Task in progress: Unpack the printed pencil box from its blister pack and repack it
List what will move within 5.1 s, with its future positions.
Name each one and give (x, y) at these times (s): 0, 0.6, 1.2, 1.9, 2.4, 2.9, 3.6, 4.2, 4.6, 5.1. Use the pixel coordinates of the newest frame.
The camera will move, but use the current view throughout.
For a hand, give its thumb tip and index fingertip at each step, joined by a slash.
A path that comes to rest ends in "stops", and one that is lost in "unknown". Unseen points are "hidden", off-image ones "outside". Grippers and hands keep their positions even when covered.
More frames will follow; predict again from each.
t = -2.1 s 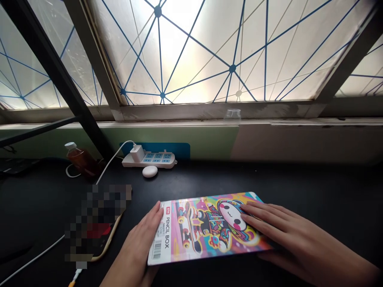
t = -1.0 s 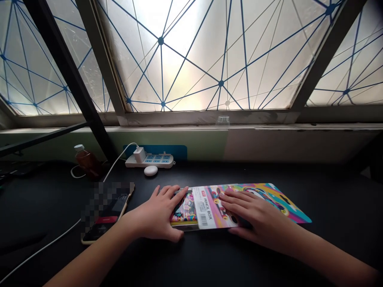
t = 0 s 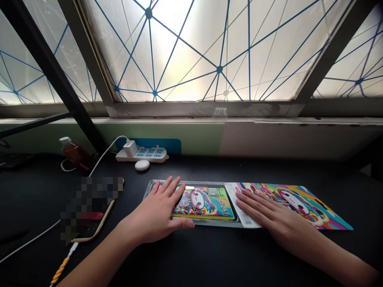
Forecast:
printed cardboard backing card: (284, 206) (252, 247) (206, 230) (193, 193) stops
clear plastic blister tray: (196, 210) (200, 184) (203, 188) (199, 188) (194, 183) (195, 177) stops
green pencil box with cartoon print: (194, 203) (197, 180) (199, 185) (196, 185) (191, 179) (189, 206) (193, 230) (196, 222) (194, 219) (196, 226)
left hand: (194, 222)/(186, 183) (196, 185)/(190, 170) (198, 189)/(192, 175) (190, 227)/(191, 177) (184, 205)/(184, 164) (163, 211)/(174, 195) (157, 243)/(157, 199) (158, 242)/(151, 196) (160, 240)/(157, 206) (159, 238)/(155, 203)
right hand: (258, 216)/(237, 204) (217, 280)/(191, 258) (174, 248)/(162, 236) (205, 191)/(207, 176) (198, 187)/(202, 170) (226, 215)/(213, 201) (205, 244)/(199, 224) (218, 190)/(217, 190) (222, 238)/(213, 198) (229, 223)/(225, 201)

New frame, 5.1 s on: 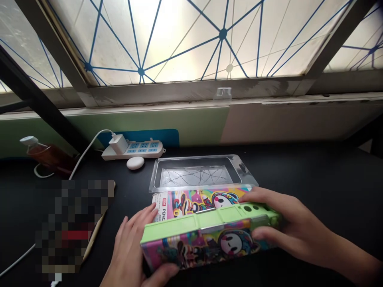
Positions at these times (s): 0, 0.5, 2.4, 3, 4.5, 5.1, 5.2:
printed cardboard backing card: (206, 201) (206, 201) (206, 201) (206, 201) (206, 201) (216, 230) (227, 245)
clear plastic blister tray: (202, 173) (202, 173) (202, 173) (202, 173) (202, 173) (191, 177) (189, 177)
green pencil box with cartoon print: (211, 235) (211, 234) (209, 230) (208, 230) (202, 174) (186, 172) (186, 172)
left hand: (165, 252)/(156, 211) (176, 261)/(163, 211) (158, 249)/(156, 208) (171, 257)/(153, 207) (198, 181)/(190, 162) (185, 178)/(179, 164) (185, 179)/(179, 166)
right hand: (251, 229)/(242, 202) (234, 217)/(228, 208) (269, 262)/(252, 196) (258, 234)/(248, 196) (237, 179)/(226, 170) (230, 243)/(217, 216) (230, 223)/(227, 216)

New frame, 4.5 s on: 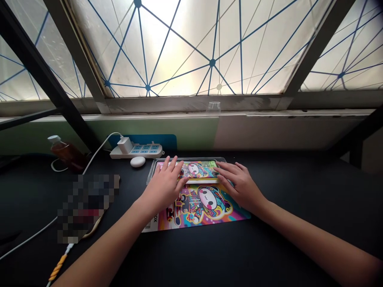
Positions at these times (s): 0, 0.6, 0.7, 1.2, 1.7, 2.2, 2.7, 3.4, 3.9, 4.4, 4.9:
printed cardboard backing card: (196, 205) (199, 211) (207, 222) (221, 232) (259, 210) (259, 201) (258, 203) (256, 197) (234, 206) (230, 202) (204, 208)
clear plastic blister tray: (193, 162) (181, 171) (179, 171) (176, 172) (170, 189) (165, 195) (167, 194) (165, 198) (154, 199) (154, 203) hidden
green pencil box with cartoon print: (193, 171) (180, 170) (180, 170) (176, 173) (167, 192) (161, 202) (163, 199) (163, 201) (159, 202) (163, 203) hidden
left hand: (188, 176)/(183, 162) (178, 174)/(175, 163) (178, 175)/(175, 165) (179, 176)/(172, 172) (186, 189)/(186, 185) (189, 197)/(186, 188) (192, 197)/(189, 189) (191, 200)/(188, 187) (203, 185)/(204, 172) (146, 193)/(140, 180) (148, 199)/(147, 187)
right hand: (221, 176)/(213, 169) (209, 225)/(202, 206) (210, 210)/(210, 207) (214, 198)/(225, 199) (239, 185)/(254, 191) (239, 178)/(255, 185) (239, 179)/(254, 186) (240, 176)/(251, 181) (219, 181)/(227, 189) (218, 200)/(215, 172) (194, 186)/(196, 173)

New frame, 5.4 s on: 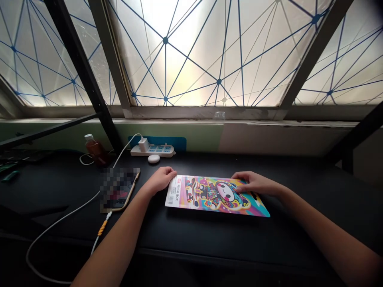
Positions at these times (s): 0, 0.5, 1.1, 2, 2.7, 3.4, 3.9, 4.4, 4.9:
printed cardboard backing card: (215, 194) (214, 185) (208, 180) (207, 200) (204, 169) (199, 182) (217, 183) (238, 185) (235, 182)
clear plastic blister tray: hidden hidden (207, 174) (206, 185) (203, 181) (203, 191) (195, 194) (187, 197) (163, 185)
green pencil box with cartoon print: hidden hidden (204, 173) (206, 184) (201, 182) (203, 189) (196, 190) (191, 191) (168, 182)
left hand: (180, 172)/(175, 178) (172, 158)/(174, 166) (175, 161)/(175, 162) (187, 198)/(189, 170) (187, 188)/(183, 167) (184, 191)/(183, 183) (200, 211)/(201, 172) (200, 205)/(197, 171) (207, 186)/(200, 168)
right hand: (236, 190)/(231, 185) (234, 175)/(237, 169) (233, 182)/(252, 182) (225, 198)/(220, 171) (225, 190)/(227, 160) (232, 194)/(226, 184) (205, 217)/(193, 192) (224, 202)/(213, 186) (198, 202)/(190, 180)

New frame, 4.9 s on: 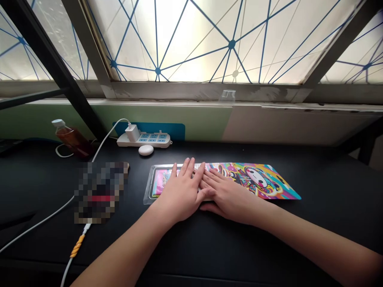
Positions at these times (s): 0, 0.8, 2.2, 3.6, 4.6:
printed cardboard backing card: (244, 180) (272, 186) (212, 209) (207, 208) (207, 208)
clear plastic blister tray: (157, 187) (182, 178) (203, 176) (200, 175) (198, 167)
green pencil box with cartoon print: (163, 183) (181, 174) (199, 175) (198, 171) (202, 216)
left hand: (213, 188)/(203, 163) (188, 171)/(185, 157) (192, 176)/(197, 167) (191, 175)/(182, 163) (178, 233)/(172, 200)
right hand: (200, 206)/(190, 179) (235, 186)/(213, 177) (171, 239)/(162, 208) (209, 181)/(208, 163) (243, 238)/(232, 217)

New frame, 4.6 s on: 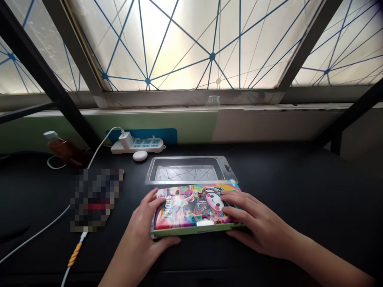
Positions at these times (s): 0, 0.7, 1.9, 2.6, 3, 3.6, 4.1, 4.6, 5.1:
printed cardboard backing card: (200, 187) (200, 187) (200, 187) (200, 187) (200, 187) (200, 187) (200, 187) (200, 187) (198, 205)
green pencil box with cartoon print: (194, 211) (202, 209) (199, 208) (192, 207) (199, 205) (200, 204) (190, 159) (189, 166) (188, 166)
left hand: (173, 229)/(166, 200) (173, 226)/(159, 187) (176, 228)/(158, 184) (177, 226)/(154, 184) (168, 229)/(157, 187) (169, 220)/(152, 184) (164, 171)/(156, 149) (161, 173)/(159, 162) (193, 162)/(185, 149)
right hand: (232, 227)/(221, 209) (247, 183)/(235, 191) (224, 196)/(218, 184) (205, 187)/(204, 188) (252, 221)/(234, 207) (239, 212)/(233, 184) (217, 165)/(214, 148) (210, 176)/(206, 161) (195, 215)/(191, 189)

